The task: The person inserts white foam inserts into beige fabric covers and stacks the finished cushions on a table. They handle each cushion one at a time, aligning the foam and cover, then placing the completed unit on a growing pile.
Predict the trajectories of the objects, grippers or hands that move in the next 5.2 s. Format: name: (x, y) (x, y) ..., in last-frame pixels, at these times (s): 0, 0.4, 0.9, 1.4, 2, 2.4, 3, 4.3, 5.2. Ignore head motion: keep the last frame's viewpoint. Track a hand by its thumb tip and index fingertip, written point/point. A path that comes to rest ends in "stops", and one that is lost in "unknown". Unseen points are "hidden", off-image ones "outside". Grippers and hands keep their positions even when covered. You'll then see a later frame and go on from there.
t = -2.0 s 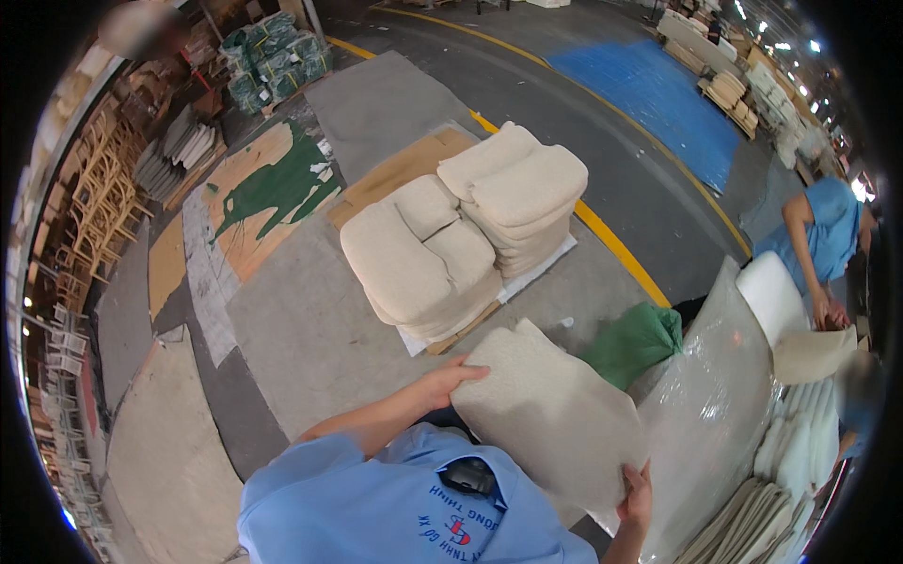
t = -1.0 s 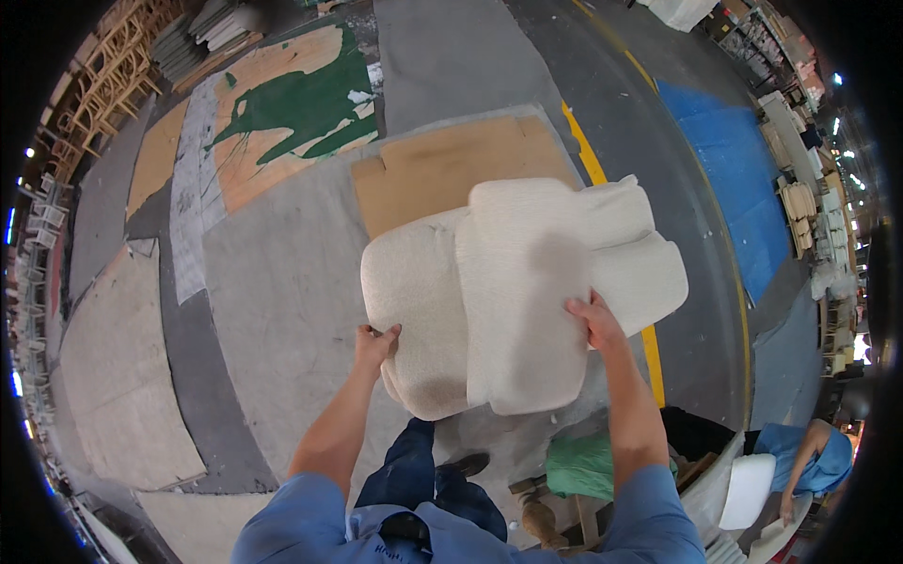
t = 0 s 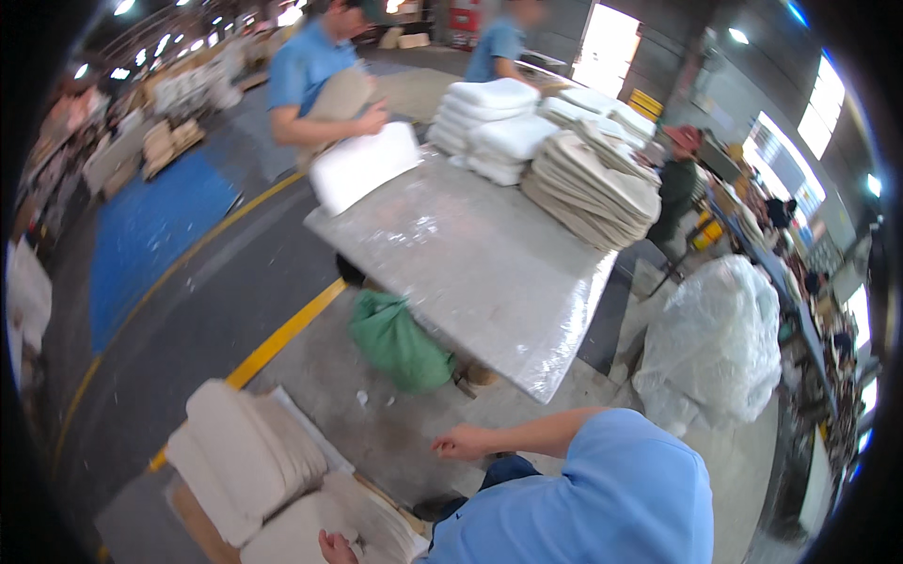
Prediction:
white foam insert: (512, 135) (512, 135) (512, 135) (515, 118) (521, 202) (492, 327) (500, 316) (499, 320) (518, 313)
left hand: (336, 531)/(322, 529) (404, 368)/(392, 360) (523, 361)/(486, 339) (516, 376)/(484, 352) (494, 343)/(470, 333) (415, 358)/(403, 365) (489, 339)/(489, 312) (403, 316)/(412, 329) (492, 362)/(492, 339)
right hand: (440, 457)/(430, 448) (527, 304)/(519, 306) (503, 151)/(499, 163) (513, 109)/(510, 118) (582, 212)/(558, 214) (554, 291)/(548, 293) (505, 352)/(496, 321) (575, 303)/(567, 308) (566, 315)/(564, 315)

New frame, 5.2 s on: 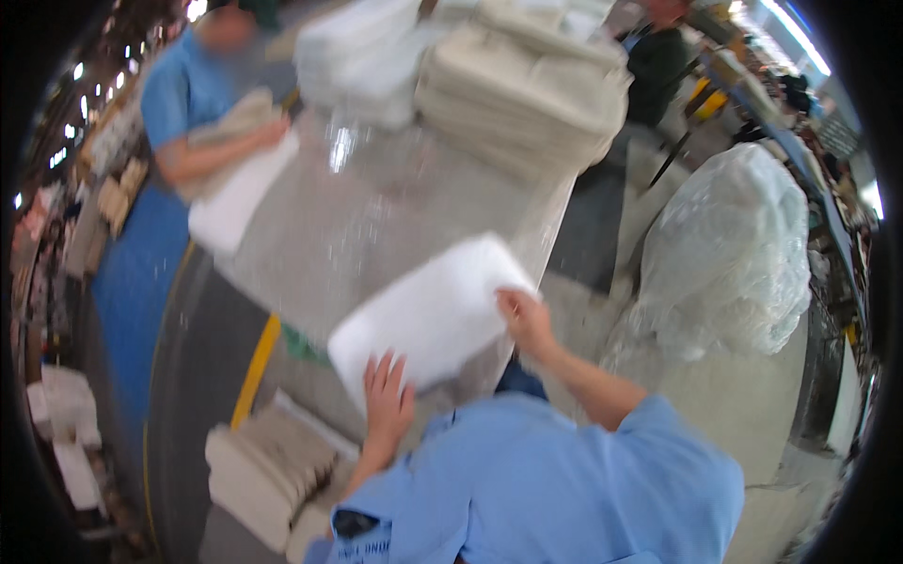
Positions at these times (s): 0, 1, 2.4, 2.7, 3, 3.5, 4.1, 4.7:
white foam insert: (430, 317) (436, 315) (427, 299) stops
torn white foam scrap: hidden hidden hidden (469, 320) (475, 359) (481, 407) (474, 420) (452, 399)
left hand: (409, 386)/(404, 359) (447, 334)/(450, 305) (466, 290)/(472, 270) (465, 308)/(471, 290) (465, 306)/(471, 286) (463, 329)/(470, 305) (458, 351)/(460, 324) (447, 405)/(460, 367)
right hand: (499, 302)/(499, 297) (444, 365)/(447, 373) (468, 315)/(469, 312) (467, 327)/(471, 326) (476, 347)/(476, 345) (477, 403)/(478, 394) (488, 430)/(487, 428) (454, 401)/(453, 390)

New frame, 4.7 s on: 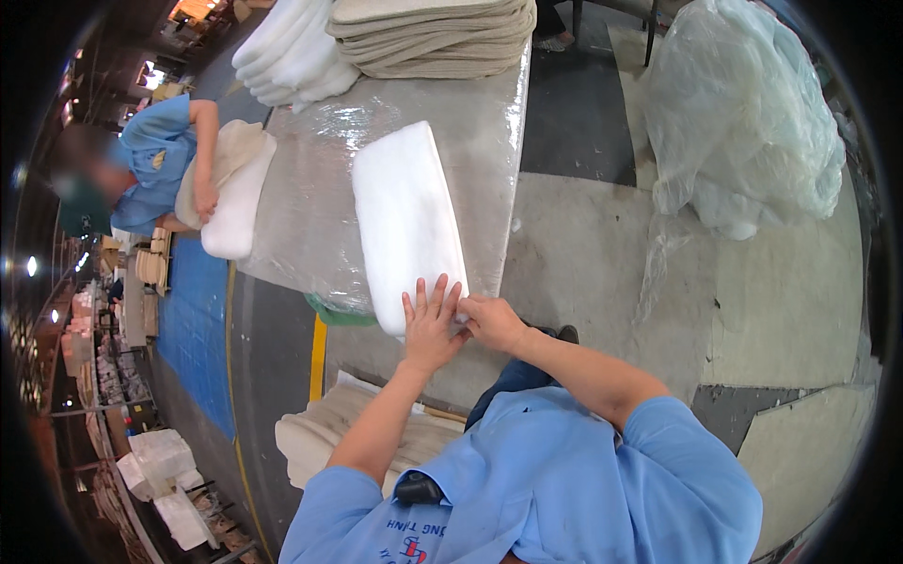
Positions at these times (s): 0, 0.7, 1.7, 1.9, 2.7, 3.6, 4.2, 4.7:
white foam insert: (408, 230) (407, 229) (407, 229) (407, 229) (407, 229) (424, 237) (426, 265) (422, 267)
torn white foam scrap: (463, 321) hidden hidden (405, 332) hidden hidden hidden hidden
left hand: (463, 331)/(460, 285) (477, 303)/(462, 267) (457, 319)/(469, 303) (404, 328)/(402, 318) (323, 290)/(333, 288) (396, 335)/(412, 330) (340, 361)/(324, 344) (450, 315)/(428, 244)
right hand: (466, 323)/(461, 312) (653, 314)/(653, 305) (438, 330)/(426, 301) (405, 341)/(390, 310) (508, 264)/(515, 266) (406, 147)/(408, 140) (517, 208)/(515, 185) (521, 237)/(517, 219)

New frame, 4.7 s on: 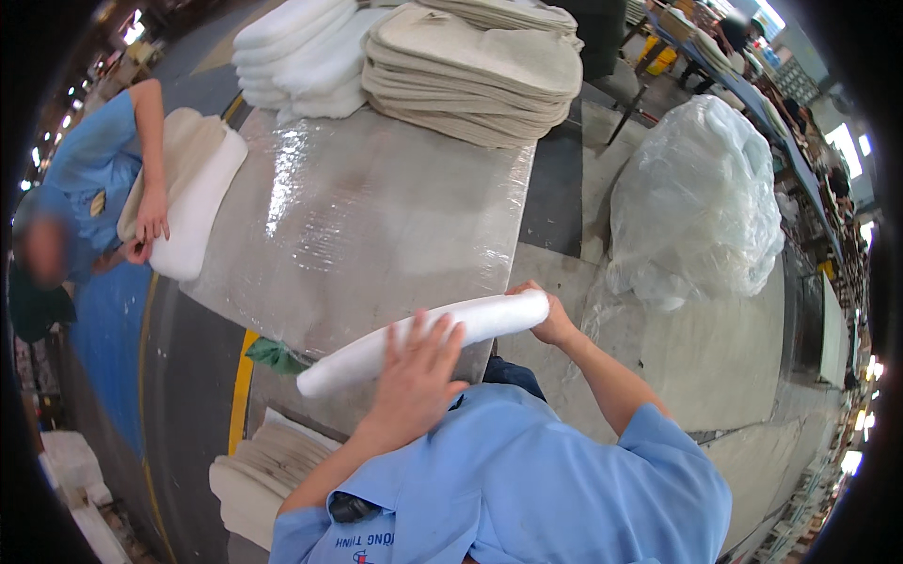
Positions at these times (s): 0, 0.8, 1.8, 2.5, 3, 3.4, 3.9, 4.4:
white foam insert: (423, 338) (425, 342) (424, 354) (424, 363) stops
beige fabric cover: (501, 11) (501, 11) (385, 67) (415, 259) (405, 333) (448, 289) (439, 261) (514, 254)
left hand: (458, 391)/(455, 327) (462, 353)/(461, 320) (487, 358)/(484, 312) (335, 284)/(319, 261) (348, 319)/(343, 312) (404, 366)/(407, 342) (311, 313)/(314, 281) (368, 299)/(404, 262)
right hand: (510, 315)/(507, 298) (521, 264)/(514, 248) outside/(461, 2) (440, 233)/(437, 229) (471, 341)/(452, 336) (498, 248)/(484, 236) (519, 243)/(522, 220) (627, 225)/(629, 214)

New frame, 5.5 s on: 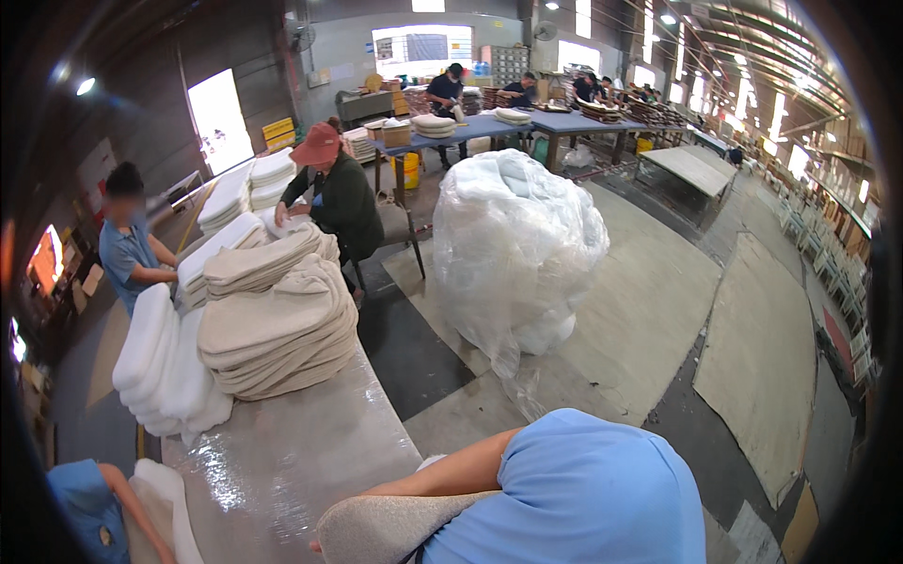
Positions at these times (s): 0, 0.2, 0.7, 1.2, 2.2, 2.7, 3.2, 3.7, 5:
white foam insert: (430, 461) (430, 461) (430, 461) (430, 461) (430, 461) (430, 461) (430, 461) hidden outside
beige fabric cover: (392, 526) (393, 537) (389, 534) (373, 556) outside (359, 554) (359, 553) outside outside
left hand: (323, 525)/(326, 507) outside/(324, 549) outside/(395, 563) outside outside outside outside outside outside
right hand: (322, 550)/(345, 548) outside/(349, 562) outside outside outside outside outside outside (374, 543)/outside

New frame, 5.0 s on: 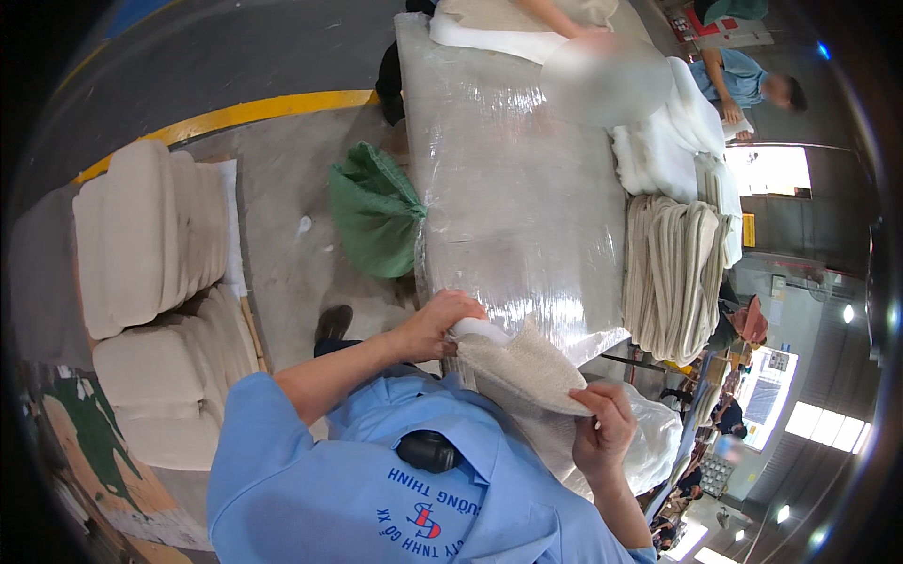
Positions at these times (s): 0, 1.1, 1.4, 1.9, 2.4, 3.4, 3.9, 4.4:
white foam insert: (483, 330) (454, 324) (454, 324) (454, 324) (454, 324) (454, 324) (454, 324) hidden
beige fabric cover: (525, 378) (515, 385) (506, 389) (540, 392) (538, 384) (517, 360) stops
left hand: (472, 350)/(486, 323) (457, 366)/(452, 345) (466, 379)/(467, 358) (484, 382)/(483, 371) (480, 369)/(483, 355) (445, 328)/(451, 326) (435, 325)/(436, 322) (456, 348)/(450, 306)
right hand: (588, 419)/(573, 398) (499, 364)/(502, 337) (510, 377)/(511, 359) (527, 371)/(512, 375) (515, 345)/(506, 354) (464, 311)/(472, 316) (451, 313)/(457, 313) (449, 298)/(446, 293)

